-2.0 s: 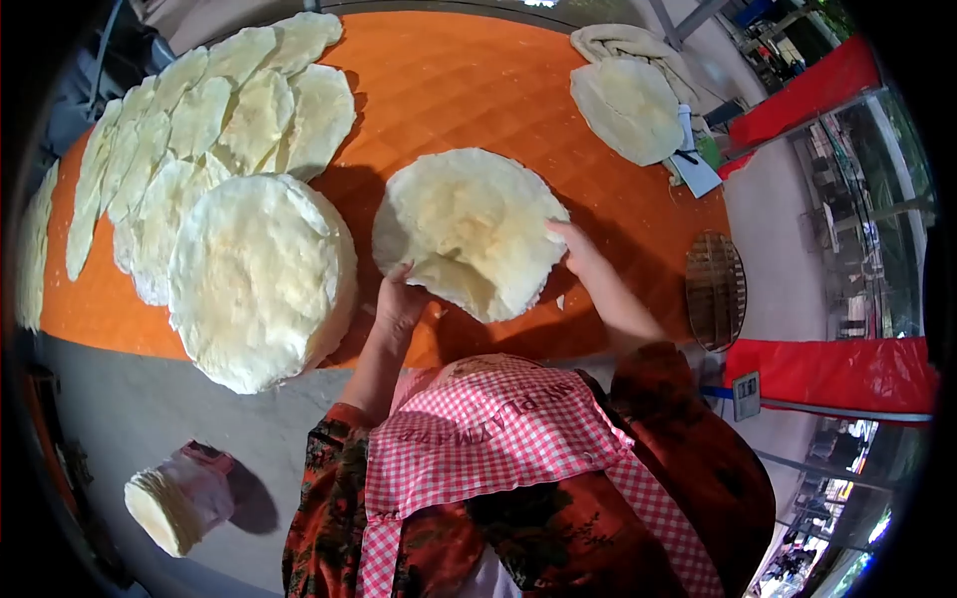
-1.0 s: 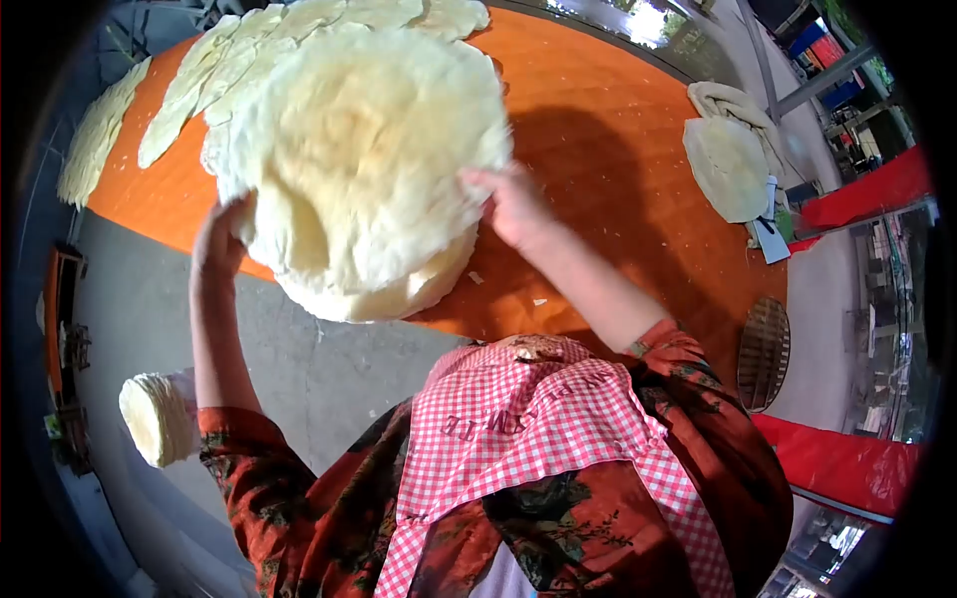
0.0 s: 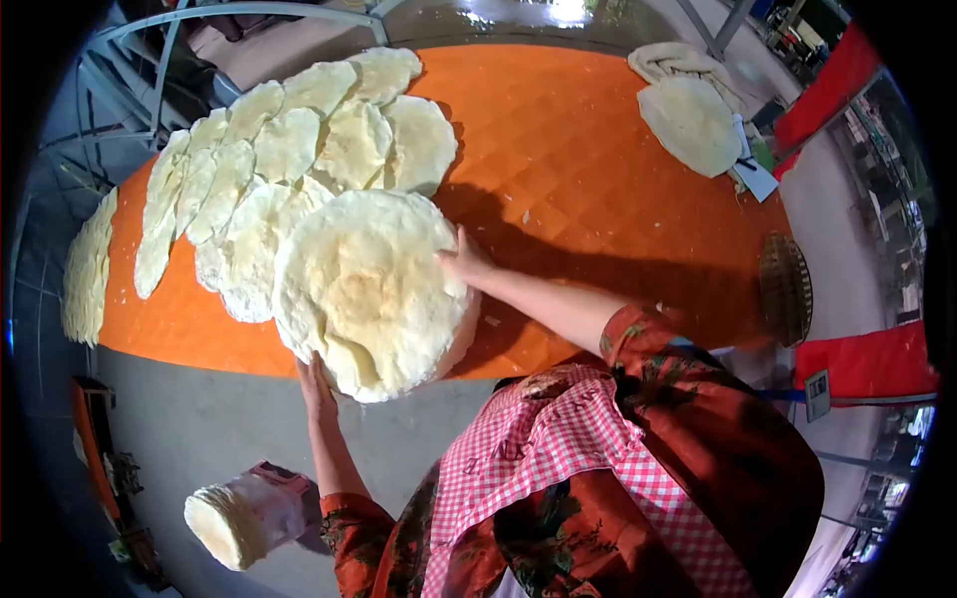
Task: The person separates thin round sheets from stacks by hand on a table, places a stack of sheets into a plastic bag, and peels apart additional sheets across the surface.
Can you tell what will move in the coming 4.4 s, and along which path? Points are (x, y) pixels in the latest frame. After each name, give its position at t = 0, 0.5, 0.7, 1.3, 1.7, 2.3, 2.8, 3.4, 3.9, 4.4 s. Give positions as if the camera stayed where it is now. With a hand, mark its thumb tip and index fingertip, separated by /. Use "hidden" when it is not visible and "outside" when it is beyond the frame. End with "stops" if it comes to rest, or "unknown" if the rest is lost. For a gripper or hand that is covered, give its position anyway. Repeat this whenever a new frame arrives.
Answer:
thin round dough sheet: (371, 292) (382, 286) (381, 282) (386, 291) (381, 293) (370, 291) (365, 277) (371, 279) (421, 296) (433, 300)
tall stack of round sheets: (378, 299) (392, 292) (387, 290) (386, 298) (384, 298) (370, 291) (368, 278) (375, 281) (425, 298) (436, 301)
left hand: (314, 356)/(307, 343) (275, 315)/(266, 314) (298, 291)/(295, 281) (299, 270)/(311, 266) (303, 271)/(307, 267) (301, 270)/(317, 275) (302, 265)/(315, 271) (303, 252)/(308, 257) (345, 271)/(349, 271) (360, 253)/(370, 255)
right hand: (433, 255)/(462, 224) (476, 301)/(496, 300) (451, 328)/(458, 310) (442, 331)/(448, 339) (435, 333)/(446, 319) (437, 341)/(455, 328) (418, 338)/(443, 323) (437, 342)/(459, 329) (503, 340)/(514, 329) (518, 348)/(527, 333)

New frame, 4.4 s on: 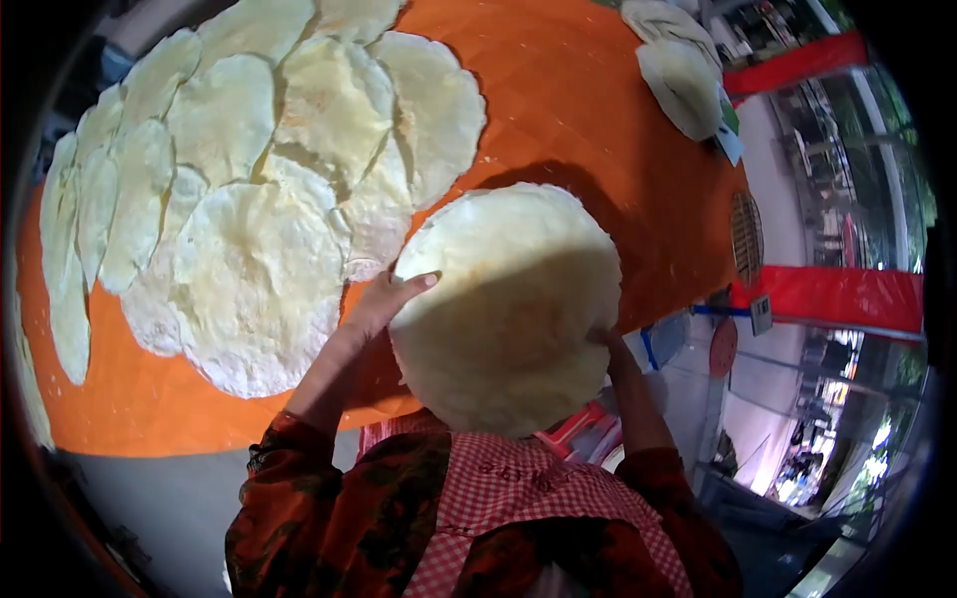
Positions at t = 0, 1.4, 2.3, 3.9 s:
thin round dough sheet: (507, 306) (674, 450) (645, 489) (650, 479)
tall stack of round sheets: (507, 306) (674, 450) (645, 489) (650, 477)
left hand: (434, 278)/(416, 265) (690, 418)/(681, 403) (677, 468)/(671, 460) (636, 490)/(637, 492)
right hand: (590, 336)/(581, 313) (670, 480)/(670, 468) (615, 524)/(609, 521) (659, 494)/(665, 496)

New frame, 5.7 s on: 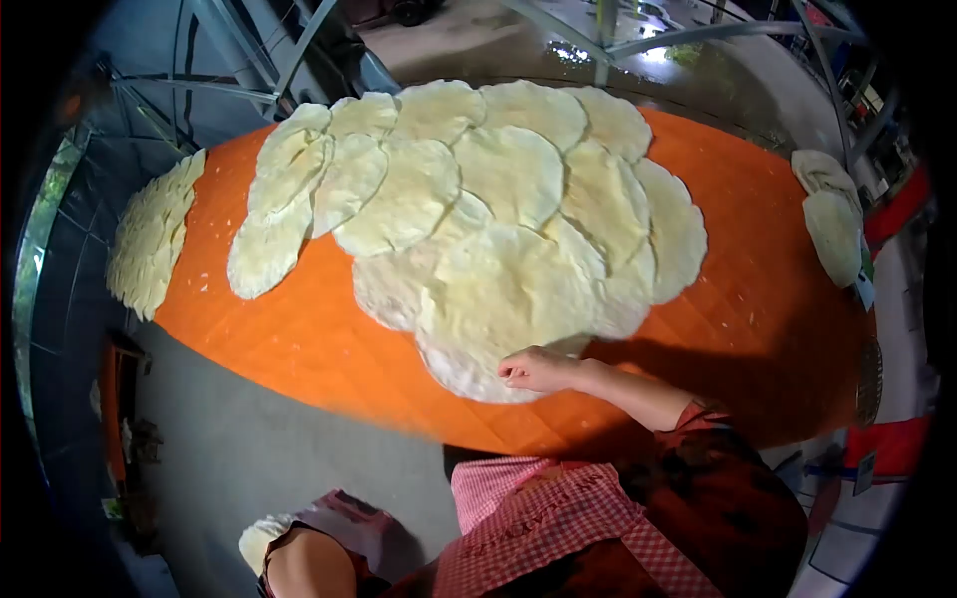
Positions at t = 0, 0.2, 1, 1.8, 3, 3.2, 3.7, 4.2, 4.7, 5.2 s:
bunch of round sheets: (296, 138) (296, 138) (280, 143) (273, 181) (254, 233) (246, 208) (332, 193) (292, 149) (358, 143) (347, 138)

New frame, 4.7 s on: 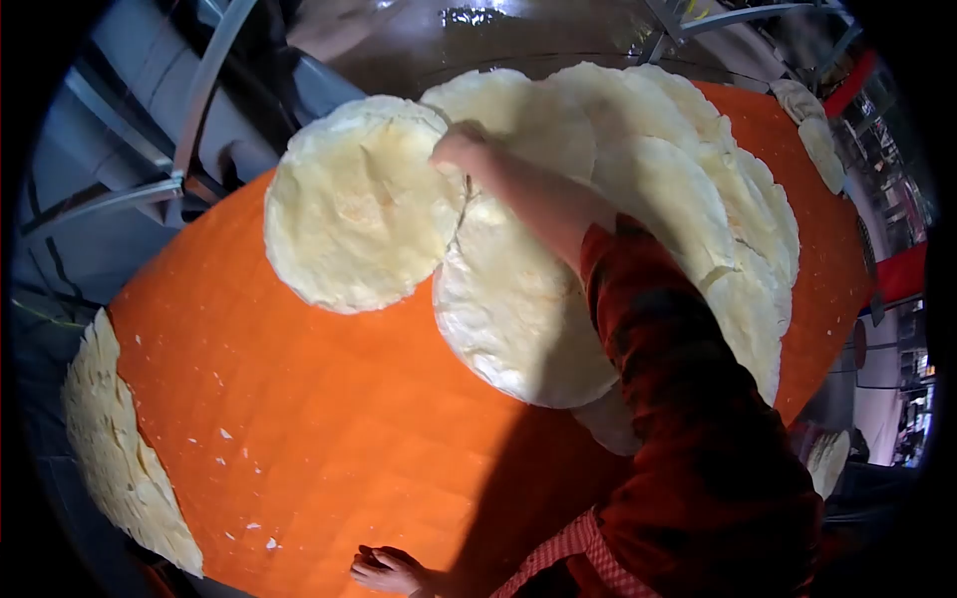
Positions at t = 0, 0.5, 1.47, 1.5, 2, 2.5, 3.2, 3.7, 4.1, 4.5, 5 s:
bunch of round sheets: (363, 205) (355, 204) (546, 278) (544, 278) (686, 304) (715, 355) (860, 253) (833, 257) stops
bunch of round sheets: (516, 306) (516, 306) (516, 306) (516, 306) (516, 306) (516, 306) (516, 306) (563, 343) (605, 371) (649, 386) (597, 215)
left hand: (376, 550)/(363, 560) (374, 552)/(367, 561) (374, 552)/(363, 558) (373, 551)/(362, 558) (371, 549)/(359, 554) (702, 493)/(694, 486) (813, 400)/(808, 394) (672, 433)/(671, 432) (725, 406)/(731, 407) (746, 421)/(753, 427) (696, 366)/(696, 365)
right hand: (433, 156)/(448, 143) (402, 151)/(401, 142) (641, 262)/(647, 251) (636, 259)/(641, 249) (802, 297)/(787, 278) (766, 350)/(775, 332) (892, 277)/(881, 262) (831, 305)/(824, 312) (748, 315)/(737, 323) (742, 317)/(744, 295) (726, 192)/(722, 181)

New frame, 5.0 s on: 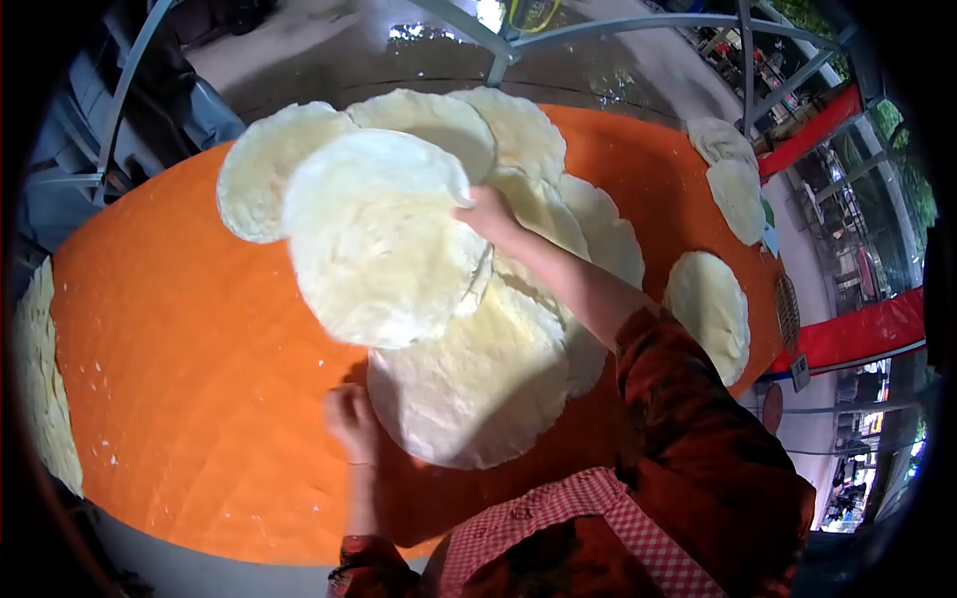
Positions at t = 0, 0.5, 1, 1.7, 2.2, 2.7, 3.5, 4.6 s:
bunch of round sheets: (384, 239) (397, 196) (235, 149) (286, 167) (405, 166) (386, 218) (452, 372) (475, 233)
left hand: (360, 395)/(361, 393) (326, 376)/(321, 375) (328, 377)/(322, 375) (329, 373)/(323, 373) (333, 373)/(324, 373) (326, 382)/(317, 377) (428, 473)/(417, 471) (421, 474)/(411, 475)
right hand: (450, 215)/(458, 204) (399, 137)/(390, 126) (277, 95)/(282, 86) (330, 115)/(330, 111) (471, 135)/(465, 136) (534, 81)/(505, 79) (518, 320)/(521, 297) (542, 193)/(531, 171)

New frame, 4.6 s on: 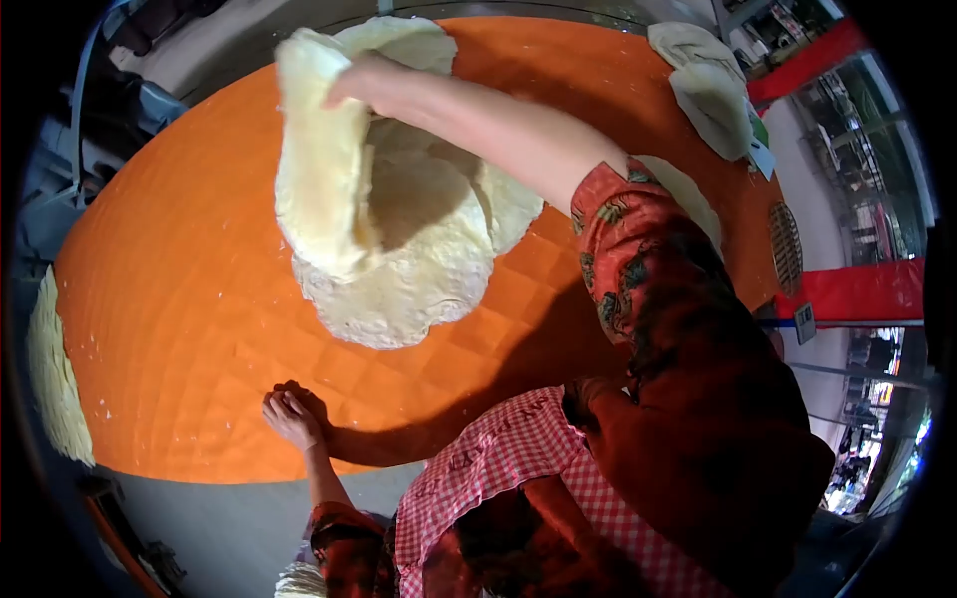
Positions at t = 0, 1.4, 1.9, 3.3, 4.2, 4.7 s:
bunch of round sheets: (325, 157) (453, 167) (335, 153) (391, 265) stops
single round dough sheet: (401, 45) (401, 45) (401, 45) (389, 41) (705, 253) (715, 245)
left hand: (287, 393)/(282, 394) (291, 390)/(281, 394) (292, 393)/(280, 394) (329, 384)/(307, 382) (679, 319)/(679, 310) (671, 295)/(667, 285)
right hand: (325, 104)/(328, 85) (526, 143)/(532, 138) (401, 25)/(384, 6) (416, 8)/(411, 13) (690, 284)/(682, 287) (694, 302)/(682, 279)

